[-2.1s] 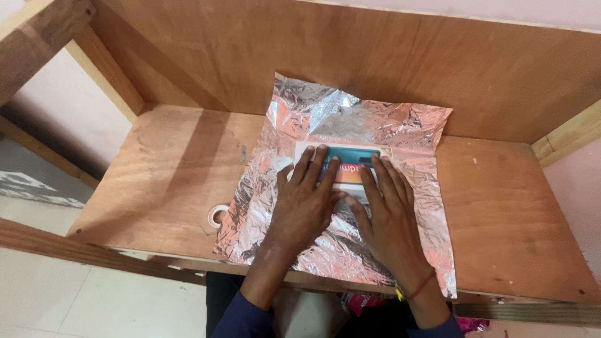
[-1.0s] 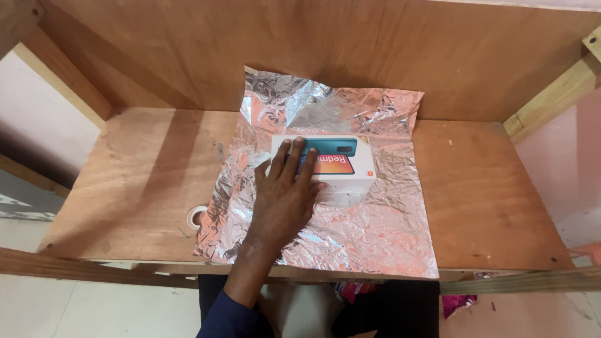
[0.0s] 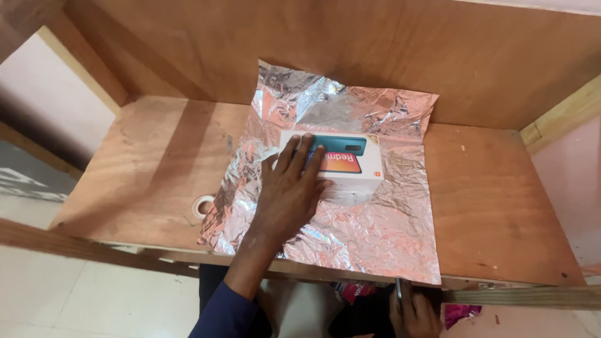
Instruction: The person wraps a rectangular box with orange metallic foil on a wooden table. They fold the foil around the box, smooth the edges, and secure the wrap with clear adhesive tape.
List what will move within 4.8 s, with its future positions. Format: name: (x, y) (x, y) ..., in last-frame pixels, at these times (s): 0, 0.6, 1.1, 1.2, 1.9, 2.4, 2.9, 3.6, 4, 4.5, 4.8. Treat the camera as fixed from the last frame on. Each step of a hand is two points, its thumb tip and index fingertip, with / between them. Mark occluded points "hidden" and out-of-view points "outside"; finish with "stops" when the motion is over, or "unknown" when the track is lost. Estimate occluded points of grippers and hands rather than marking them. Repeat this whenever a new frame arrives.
white Redmi phone box: (332, 160) (329, 161) (330, 163) (329, 162) (326, 169) stops
left hand: (325, 185)/(319, 149) (324, 187)/(318, 150) (324, 188)/(318, 151) (323, 187)/(317, 150) (255, 208)/(247, 197) (204, 190)/(213, 181) (196, 229)/(195, 206) (198, 228)/(204, 205) (180, 225)/(165, 186) (131, 212)/(104, 191) (129, 215)/(100, 192)
right hand: (393, 282)/(398, 278) (371, 267)/(374, 252) (342, 301)/(354, 306) (341, 309)/(355, 314) (329, 195)/(344, 154) (341, 203)/(346, 157) (347, 235)/(353, 185) (374, 230)/(383, 211) (423, 229)/(427, 201) outside/(542, 305) outside/(527, 310)

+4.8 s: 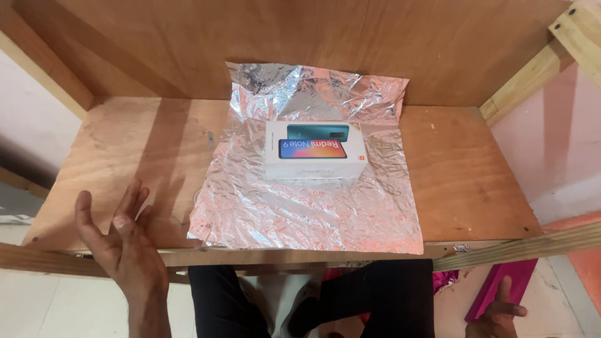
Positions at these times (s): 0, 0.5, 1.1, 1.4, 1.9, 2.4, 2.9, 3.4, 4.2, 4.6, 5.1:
small white tape roll: hidden hidden hidden (186, 196) (203, 204) (247, 175) (227, 181) (161, 190) stops
left hand: (120, 214)/(86, 194) (183, 214)/(187, 193) (194, 231)/(199, 200) (190, 222)/(192, 199) (211, 221)/(210, 211) (253, 182)/(247, 174) (230, 191)/(233, 180) (169, 200)/(172, 183) (174, 202)/(174, 185) (181, 199)/(176, 183) (181, 198)/(177, 184)
right hand: (547, 318)/(502, 269) (502, 283)/(456, 258) (385, 190)/(390, 164) (380, 191)/(379, 162) (384, 190)/(380, 161) (332, 183)/(346, 134) (341, 183)/(358, 142) (345, 180)/(357, 143) (355, 179)/(358, 141) (420, 196)/(420, 186) (418, 254)/(419, 250)

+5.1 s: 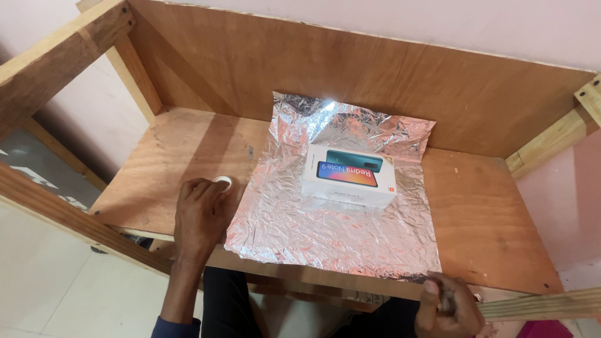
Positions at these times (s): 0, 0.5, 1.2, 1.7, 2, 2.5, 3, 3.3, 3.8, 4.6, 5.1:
orange and silver foil sheet: (340, 190) (340, 190) (342, 193) (344, 179) (345, 179) (345, 173) (349, 171) (350, 168) (349, 166) stops
left hand: (225, 196)/(224, 184) (220, 200)/(225, 189) (342, 275)/(342, 259) (351, 218)/(355, 200) (333, 209)/(340, 196) (268, 216)/(268, 206) (271, 153)/(266, 149) (275, 137)/(269, 139) (276, 135)/(268, 129) (344, 192)/(350, 168) (347, 192)/(346, 166)
right hand: (431, 278)/(432, 276) (401, 275)/(414, 265) (390, 165)/(394, 147) (393, 230)/(398, 191) (408, 210)/(408, 200) (431, 210)/(426, 198) (451, 207)/(450, 199) (450, 181)/(446, 176) (434, 163)/(431, 166) (430, 161)/(427, 162) (365, 169)/(361, 160)

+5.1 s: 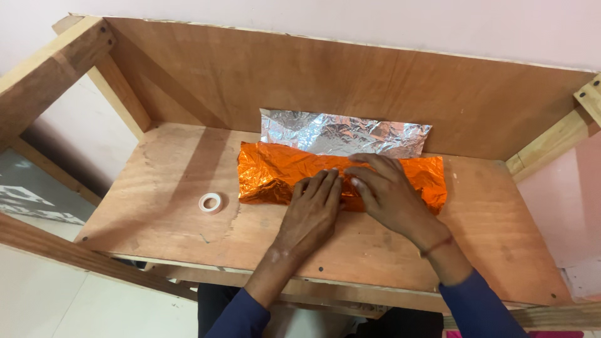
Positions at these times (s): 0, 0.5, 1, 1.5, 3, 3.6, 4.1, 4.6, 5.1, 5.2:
orange and silver foil sheet: (341, 172) (341, 170) (337, 182) (335, 186) (339, 186) (335, 185) (331, 184) (333, 186) (335, 189) (336, 190)
left hand: (340, 203)/(337, 177) (350, 196)/(337, 169) (356, 222)/(339, 185) (355, 221)/(335, 181) (356, 225)/(337, 180) (348, 226)/(331, 194) (346, 222)/(330, 195) (344, 222)/(332, 196) (342, 219)/(332, 201) (346, 223)/(334, 197)
right hand: (356, 180)/(352, 170) (356, 180)/(355, 168) (359, 195)/(358, 148) (394, 148)/(412, 146) (419, 156)/(406, 145) (350, 154)/(368, 136) (349, 143)/(358, 138) (356, 158)/(359, 155) (367, 169)/(363, 162) (366, 171)/(362, 163)

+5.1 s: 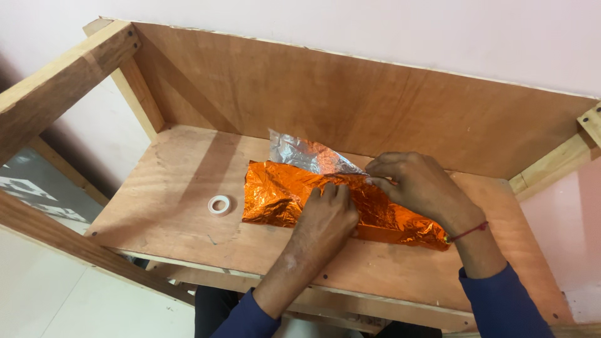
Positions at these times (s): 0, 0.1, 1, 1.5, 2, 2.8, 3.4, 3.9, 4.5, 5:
orange and silver foil sheet: (344, 199) (345, 200) (351, 200) (352, 202) (352, 205) (351, 209) (351, 206) stops
left hand: (349, 228)/(340, 210) (353, 233)/(342, 207) (355, 235)/(340, 190) (357, 234)/(340, 171) (343, 189)/(351, 179) (287, 200)/(290, 196) (245, 192)/(247, 168) (270, 188)/(281, 173) (219, 150)/(221, 136) (258, 168)/(247, 148)
right hand: (376, 181)/(372, 174) (376, 183)/(372, 174) (367, 219)/(368, 203) (367, 235)/(364, 205) stops

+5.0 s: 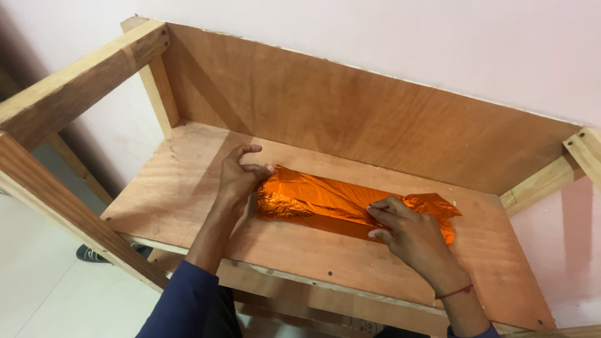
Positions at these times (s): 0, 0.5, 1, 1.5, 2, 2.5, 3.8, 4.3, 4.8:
left hand: (270, 168)/(260, 149) (315, 211)/(323, 192) (345, 230)/(357, 208) (342, 230)/(346, 217) (340, 230)/(346, 217) (346, 233)/(358, 210) (333, 225)/(342, 215) (337, 224)/(347, 213) (349, 224)/(348, 220)
right hand: (370, 236)/(370, 209) (371, 236)/(369, 213) (375, 237)/(369, 216) (406, 233)/(402, 221) (450, 230)/(447, 194) (458, 231)/(452, 220) (367, 235)/(370, 213) (367, 237)/(367, 216) (368, 237)/(373, 211)

